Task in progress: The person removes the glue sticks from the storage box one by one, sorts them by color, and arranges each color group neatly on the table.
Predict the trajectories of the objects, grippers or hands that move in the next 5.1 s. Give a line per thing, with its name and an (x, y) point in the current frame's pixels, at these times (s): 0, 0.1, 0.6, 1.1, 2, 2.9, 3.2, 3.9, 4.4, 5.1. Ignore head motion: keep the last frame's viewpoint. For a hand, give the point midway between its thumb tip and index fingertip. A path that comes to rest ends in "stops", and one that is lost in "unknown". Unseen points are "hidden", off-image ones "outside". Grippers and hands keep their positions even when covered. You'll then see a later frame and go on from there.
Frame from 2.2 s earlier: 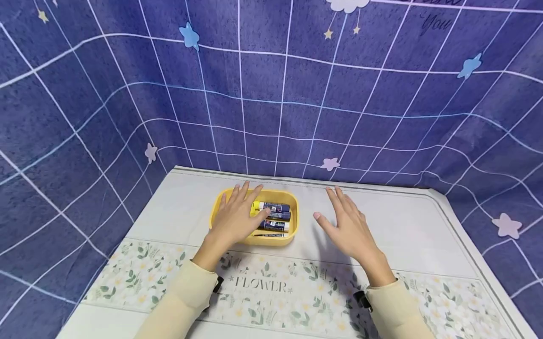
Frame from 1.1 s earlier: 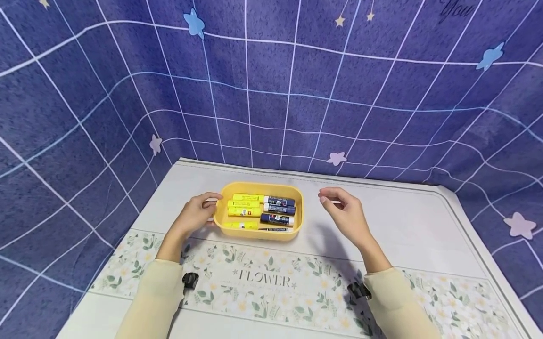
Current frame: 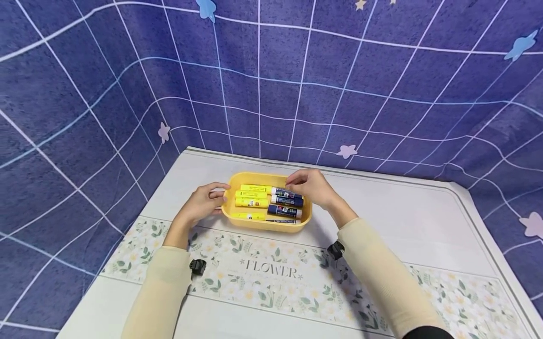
dark blue glue stick: (284, 212) (284, 212) (284, 212) (284, 215) (285, 211) (342, 196) (341, 204) stops
right hand: (280, 186) (278, 188) (274, 203) (271, 211) (268, 205) (333, 185) (332, 192) (331, 194) (320, 177) (277, 189)

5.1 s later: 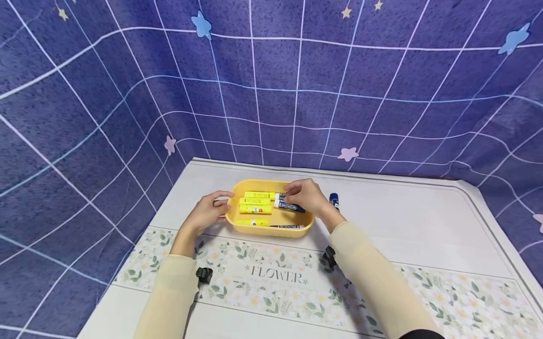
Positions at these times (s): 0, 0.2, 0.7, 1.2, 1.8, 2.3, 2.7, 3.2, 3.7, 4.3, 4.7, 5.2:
dark blue glue stick: (290, 206) (286, 205) (283, 204) (284, 204) (285, 205) (301, 188) (345, 187) (362, 209) stops
right hand: (278, 194) (276, 198) (275, 202) (276, 203) (273, 202) (293, 179) (339, 178) (357, 199) (357, 200) (358, 197) (329, 176) (284, 185)

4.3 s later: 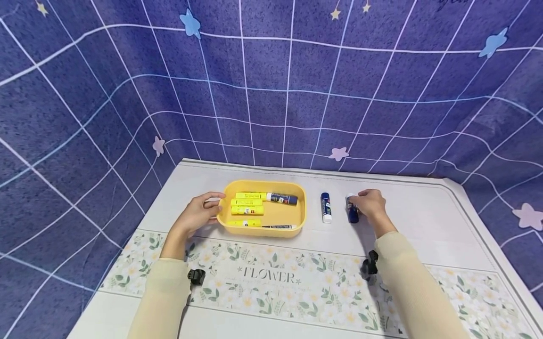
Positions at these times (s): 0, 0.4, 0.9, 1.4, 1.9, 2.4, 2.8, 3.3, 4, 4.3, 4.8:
dark blue glue stick: (282, 199) (282, 199) (282, 199) (279, 198) (275, 199) (277, 199) (282, 192) (335, 181) (372, 208) stops
right hand: (349, 196) (320, 176) (276, 185) (271, 191) (270, 198) (267, 196) (273, 187) (329, 175) (366, 201) stops

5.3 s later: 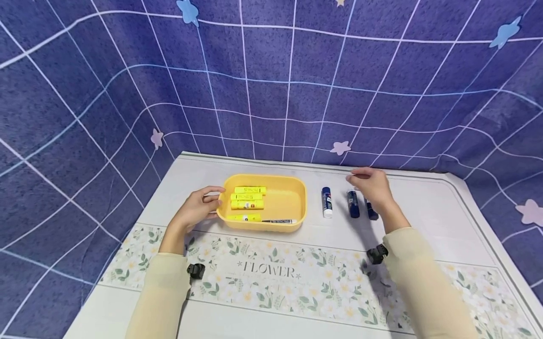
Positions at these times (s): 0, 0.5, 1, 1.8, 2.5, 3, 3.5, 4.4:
dark blue glue stick: (279, 221) (279, 221) (279, 221) (274, 221) (293, 194) (364, 187) (397, 206) (394, 207)
right hand: (343, 175) (285, 185) (268, 211) (267, 221) (284, 187) (356, 178) (387, 197) (389, 197)

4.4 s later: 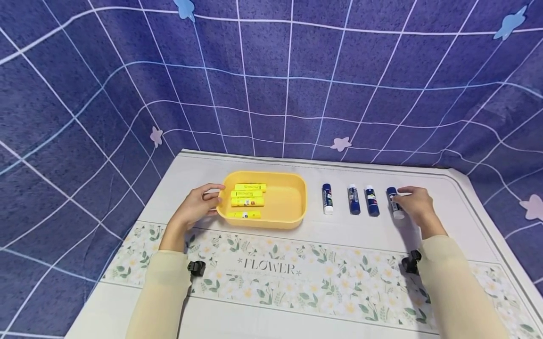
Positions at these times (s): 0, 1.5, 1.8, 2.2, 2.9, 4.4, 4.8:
yellow glue stick: (245, 215) (245, 215) (245, 215) (245, 215) (240, 214) (257, 195) (300, 189)
right hand: (390, 194) (256, 193) (248, 206) (244, 211) (239, 214) (257, 194) (300, 189)

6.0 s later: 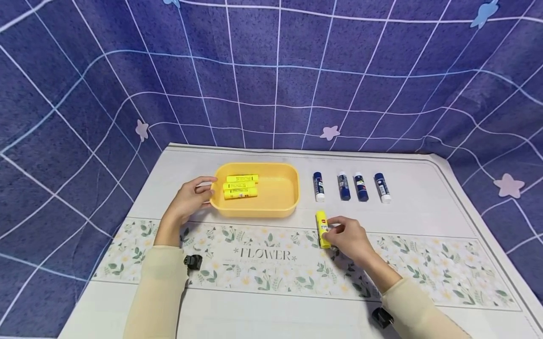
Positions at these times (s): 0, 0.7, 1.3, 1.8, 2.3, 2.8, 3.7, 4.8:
yellow glue stick: (241, 193) (241, 193) (241, 193) (241, 193) (233, 191) (233, 198) (245, 175) (340, 207)
right hand: (320, 230) (322, 224) (281, 182) (243, 181) (236, 189) (234, 200) (248, 178) (339, 207)

